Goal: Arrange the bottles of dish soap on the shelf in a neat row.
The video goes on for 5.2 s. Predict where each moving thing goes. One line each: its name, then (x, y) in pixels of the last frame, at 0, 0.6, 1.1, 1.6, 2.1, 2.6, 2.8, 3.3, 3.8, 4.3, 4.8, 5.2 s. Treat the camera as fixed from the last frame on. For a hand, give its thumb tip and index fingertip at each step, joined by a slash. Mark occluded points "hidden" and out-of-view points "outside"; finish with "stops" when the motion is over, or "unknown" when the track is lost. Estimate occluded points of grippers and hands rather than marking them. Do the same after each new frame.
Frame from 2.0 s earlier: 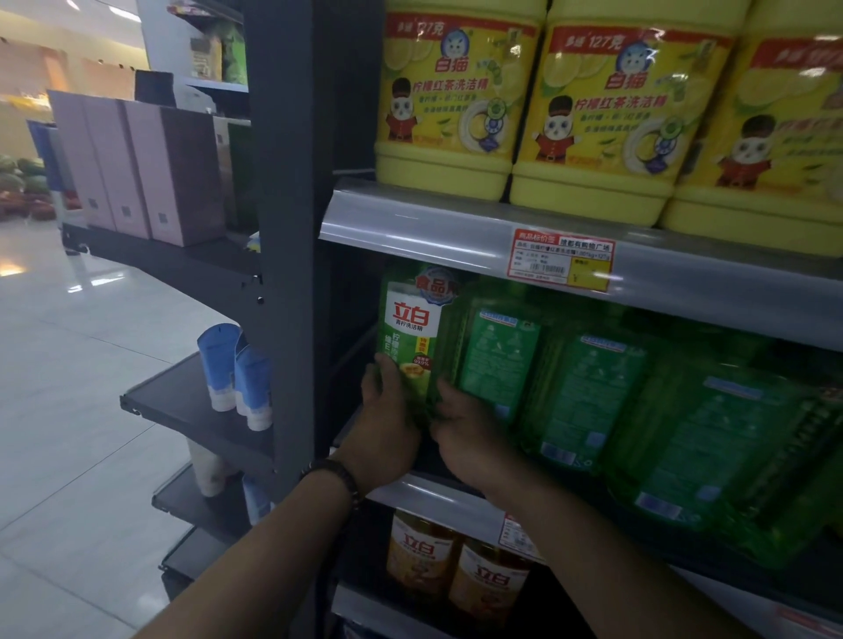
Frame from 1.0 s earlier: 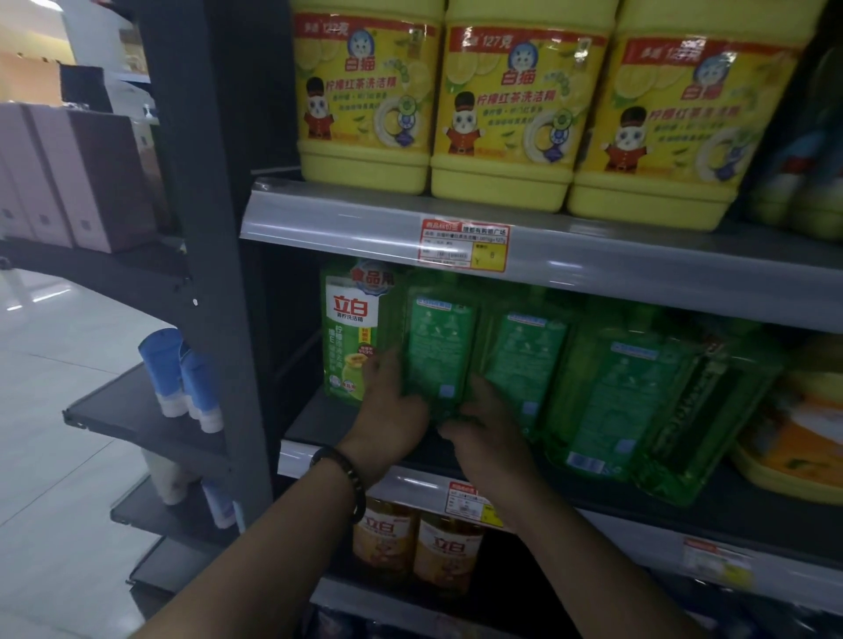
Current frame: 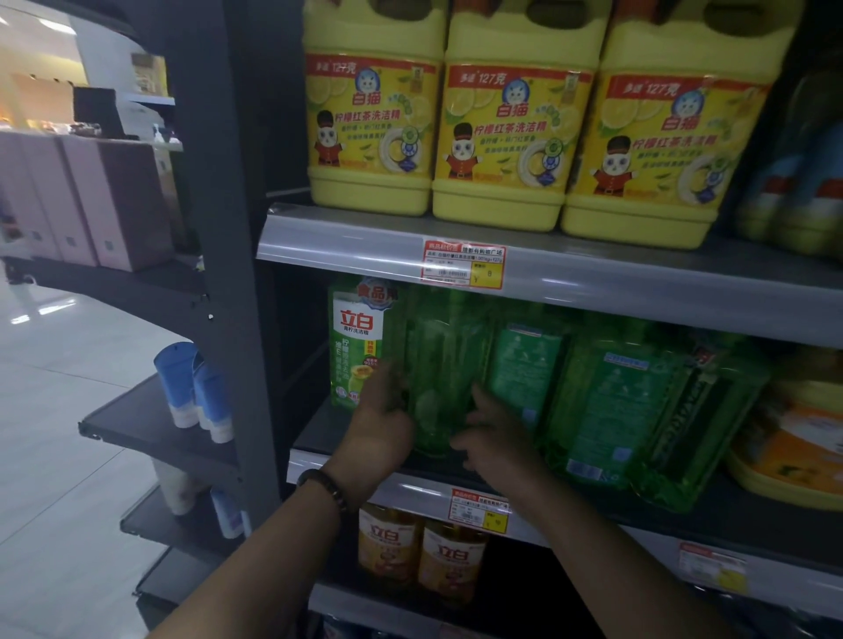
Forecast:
green dish soap bottle: (524, 372) (524, 372) (524, 372) (524, 372) (524, 372) (524, 372) (523, 380) (524, 383) (528, 383) (532, 390) (531, 392) (529, 381)
left hand: (403, 421)/(421, 371) (403, 435)/(418, 378) (409, 439)/(390, 359) (424, 447)/(407, 368) (436, 440)/(410, 372) (488, 425)/(474, 371) (504, 411)/(509, 362) (499, 428)/(512, 380) (511, 425)/(508, 367) (502, 459)/(554, 396) (503, 418)/(519, 369) (530, 440)/(527, 377)
right hand: (453, 442)/(464, 380) (446, 441)/(463, 405) (437, 455)/(432, 386) (440, 440)/(448, 378) (440, 431)/(442, 377) (529, 448)/(564, 412) (520, 452)/(550, 407) (517, 456)/(547, 413) (529, 460)/(547, 410) (516, 473)/(519, 415) (495, 471)/(526, 424) (517, 459)/(528, 397)

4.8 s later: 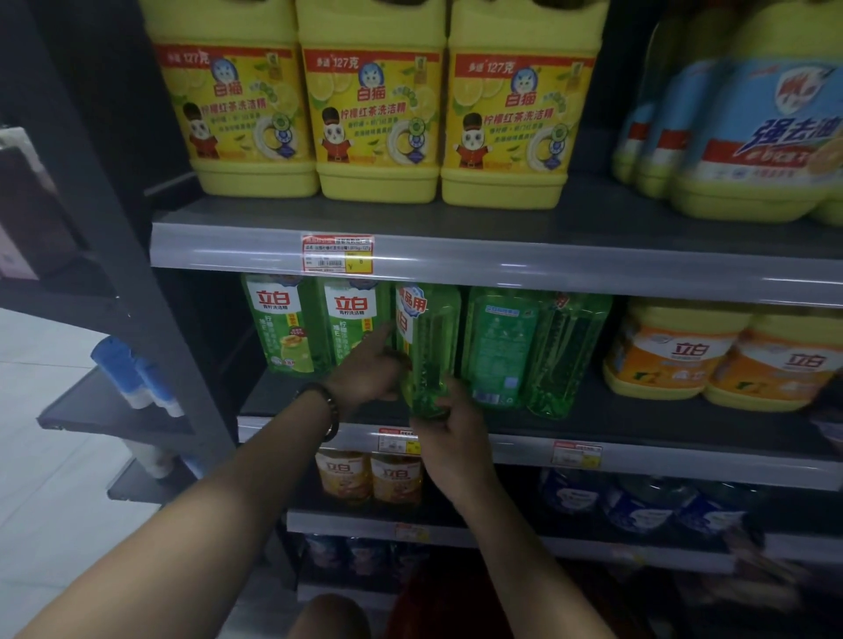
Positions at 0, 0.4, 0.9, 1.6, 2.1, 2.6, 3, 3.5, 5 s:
green dish soap bottle: (428, 347) (422, 339) (424, 335) (425, 330) stops
green dish soap bottle: (499, 347) (499, 347) (499, 347) (499, 347) (501, 348) (501, 351) (494, 357) (483, 357) (281, 346)
left hand: (406, 371)/(418, 328) (422, 387)/(422, 335) (400, 391)/(414, 323) (407, 386)/(412, 332) (480, 366)/(486, 329) (471, 361)/(474, 324) (449, 383)/(473, 356) (462, 369)/(458, 341) (291, 399)/(270, 342)
right hand: (401, 414)/(432, 370) (419, 402)/(429, 349) (409, 364)/(437, 338) (426, 360)/(431, 339) (510, 380)/(525, 369) (486, 386)/(503, 354) (451, 391)/(500, 347) (456, 379)/(489, 351) (313, 379)/(312, 365)

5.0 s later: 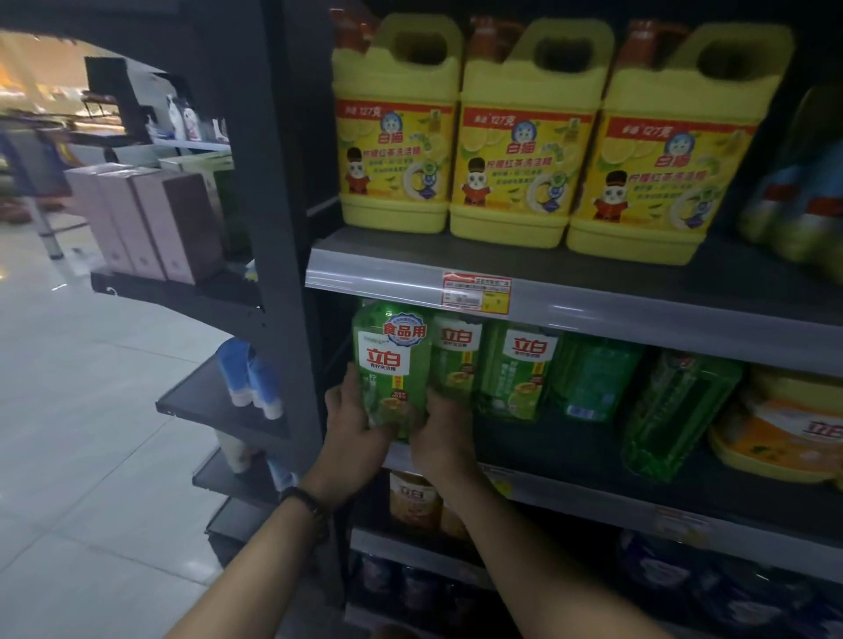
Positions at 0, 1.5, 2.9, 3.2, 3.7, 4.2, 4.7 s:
green dish soap bottle: (391, 369) (371, 365) stops
green dish soap bottle: (677, 414) (677, 414) (682, 417) (672, 419) (575, 401) (477, 383) (453, 379)
left hand: (400, 421)/(386, 364) (568, 458)/(573, 437) (695, 456)/(675, 403) (693, 479)/(715, 416) (585, 463)/(579, 393) (481, 450)/(448, 372) (465, 456)/(433, 399)
right hand: (411, 403)/(409, 389) (655, 464)/(666, 450) (663, 453)/(693, 405) (667, 449)/(666, 437) (576, 428)/(570, 418) (480, 425)/(483, 404) (461, 423)/(464, 401)

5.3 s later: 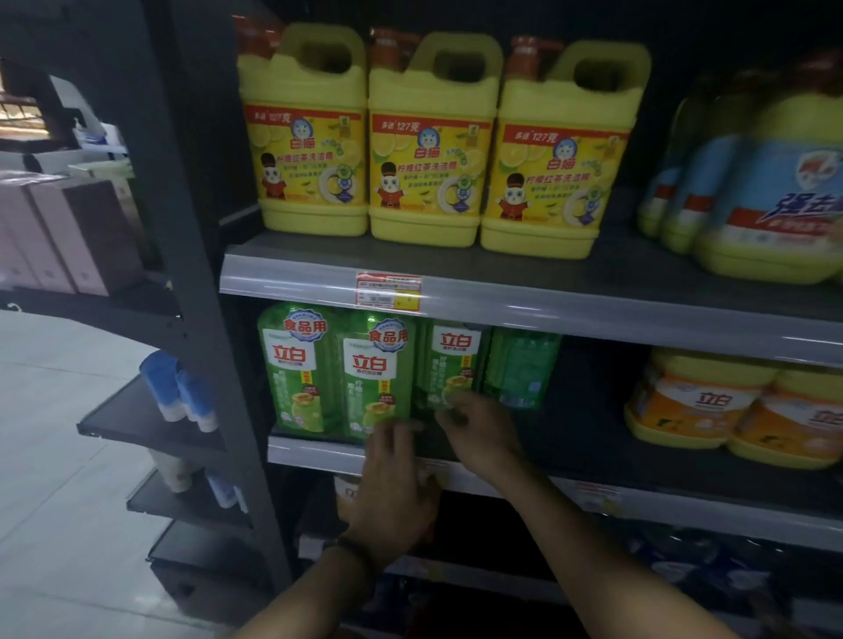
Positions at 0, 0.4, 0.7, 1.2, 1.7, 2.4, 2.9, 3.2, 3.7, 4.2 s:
green dish soap bottle: (520, 369) (523, 371) (521, 372) (533, 382) (555, 392) (530, 395) (524, 395) (505, 393) (457, 386) (453, 388)
left hand: (425, 483)/(425, 435) (505, 485)/(512, 458) (501, 471)/(518, 450) (495, 468)/(517, 442) (530, 444)/(526, 405) (553, 416)/(515, 375) (506, 414)/(501, 401) (498, 449)/(477, 405) (434, 451)/(436, 416) (420, 446)/(411, 447)
right hand: (439, 409)/(443, 402) (516, 402)/(553, 388) (515, 390)/(540, 372) (526, 412)/(542, 391) (529, 434)/(558, 422) (560, 421)/(567, 388) (524, 415)/(527, 379) (500, 421)/(519, 388) (452, 413)/(478, 382) (460, 411)/(471, 389)

